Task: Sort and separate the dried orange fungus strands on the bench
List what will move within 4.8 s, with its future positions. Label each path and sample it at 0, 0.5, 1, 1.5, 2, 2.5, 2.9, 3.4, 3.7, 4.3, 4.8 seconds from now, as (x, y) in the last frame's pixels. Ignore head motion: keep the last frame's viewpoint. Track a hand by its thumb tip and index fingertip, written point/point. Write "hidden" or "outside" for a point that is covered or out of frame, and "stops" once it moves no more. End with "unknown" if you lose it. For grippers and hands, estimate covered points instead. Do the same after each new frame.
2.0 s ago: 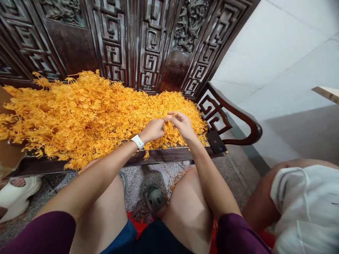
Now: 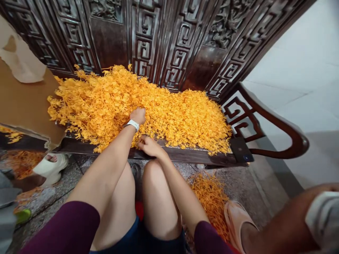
branched orange fungus sprig: hidden hidden hidden (158, 104) (165, 100) (201, 70) (304, 85) (331, 89) (257, 78) (199, 80) (199, 100)
left hand: (145, 117)/(143, 113) (150, 114)/(151, 110) unknown
right hand: (139, 142)/(140, 143) (151, 126)/(149, 127) (136, 94)/(137, 98) (161, 101)/(162, 104) (178, 91)/(183, 95) (273, 54)/(275, 66) outside outside (305, 70)/(289, 73) (202, 107)/(200, 113) (187, 117)/(185, 119)

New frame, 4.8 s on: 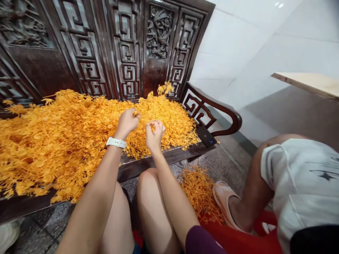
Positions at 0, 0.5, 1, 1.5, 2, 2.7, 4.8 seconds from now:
branched orange fungus sprig: (154, 106) (139, 123) (142, 119) (142, 119) (141, 120) (142, 119) (158, 138)
left hand: (139, 116)/(140, 116) (135, 107)/(127, 100) (141, 103)/(143, 109) (142, 105)/(143, 106) (141, 105)/(142, 106) (141, 105)/(141, 104) (165, 138)/(167, 130)
right hand: (148, 123)/(147, 126) (144, 127)/(144, 132) (142, 127)/(142, 131) (142, 128)/(143, 129) (142, 128)/(144, 129) (143, 128)/(144, 128) (186, 109)/(174, 119)

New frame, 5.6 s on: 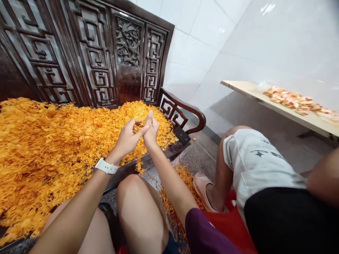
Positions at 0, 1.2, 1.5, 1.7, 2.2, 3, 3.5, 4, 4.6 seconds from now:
branched orange fungus sprig: (140, 145) (139, 141) (136, 143) (135, 141) (132, 128) (132, 140) (138, 138) (139, 145) (137, 144)
left hand: (148, 126)/(143, 127) (147, 117)/(142, 118) (145, 114)/(139, 120) (145, 115)/(137, 120) (128, 108)/(124, 114) (122, 103)/(135, 105) (140, 113)/(138, 115) unknown
right hand: (151, 111)/(148, 125) (150, 111)/(149, 120) (144, 110)/(145, 122) (143, 109)/(143, 121) (153, 110)/(152, 125) (131, 113)/(139, 107) unknown

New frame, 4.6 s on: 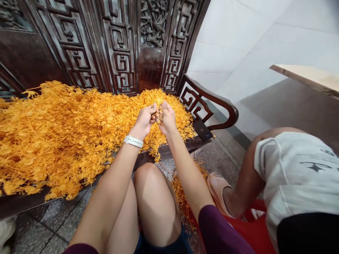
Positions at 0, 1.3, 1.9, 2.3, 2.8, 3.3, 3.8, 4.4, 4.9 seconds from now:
branched orange fungus sprig: (156, 135) (150, 117) (128, 102) (122, 94) (178, 93) (171, 113) (164, 117) (156, 138) (156, 147)
left hand: (158, 103)/(157, 111) (147, 96)/(148, 105) (128, 92)/(131, 98) (117, 85)/(122, 89) (141, 84)/(154, 90) (157, 97)/(157, 103) (168, 105)/(167, 113) (177, 110)/(175, 111) (171, 106)/(166, 117)
right hand: (163, 98)/(162, 108) (168, 93)/(163, 100) (146, 192)/(143, 196) (151, 126)/(153, 120) (168, 103)/(166, 109) (167, 116)/(168, 116) (166, 111)/(165, 110) (190, 100)/(184, 111) (173, 105)/(171, 115)

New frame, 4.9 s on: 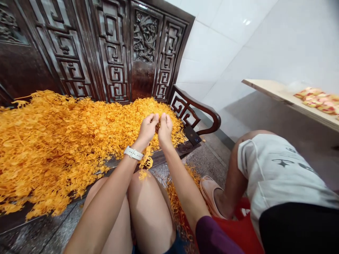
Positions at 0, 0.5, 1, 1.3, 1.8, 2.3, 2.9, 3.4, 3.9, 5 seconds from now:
branched orange fungus sprig: (148, 152) (151, 156) (137, 132) (144, 135) (148, 124) (143, 123) (129, 113) (117, 101) (149, 133) (131, 105)
left hand: (161, 113)/(157, 123) (159, 117)/(156, 123) (142, 105)/(145, 112) (152, 113)/(150, 121) (143, 113)/(143, 119) (142, 114)/(142, 119) (131, 110)/(133, 114) (119, 93)/(125, 99) (142, 110)/(144, 112) (138, 107)/(136, 108)
right hand: (163, 112)/(162, 122) (161, 110)/(162, 122) (170, 108)/(163, 118) (166, 101)/(160, 105) (155, 111)/(161, 125) (163, 107)/(160, 108) (137, 178)/(143, 174) (147, 123)/(145, 122) (152, 117)/(155, 118) (161, 124)/(160, 132)

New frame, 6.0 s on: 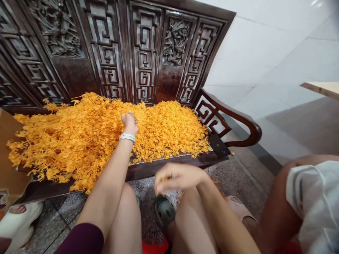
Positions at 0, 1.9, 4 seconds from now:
branched orange fungus sprig: (131, 116) (163, 134) (166, 134)
left hand: (131, 106)/(128, 114) (164, 132)/(162, 136) (170, 128)/(167, 134)
right hand: (155, 192)/(155, 195) (171, 120)/(169, 127) (171, 114)/(173, 119)

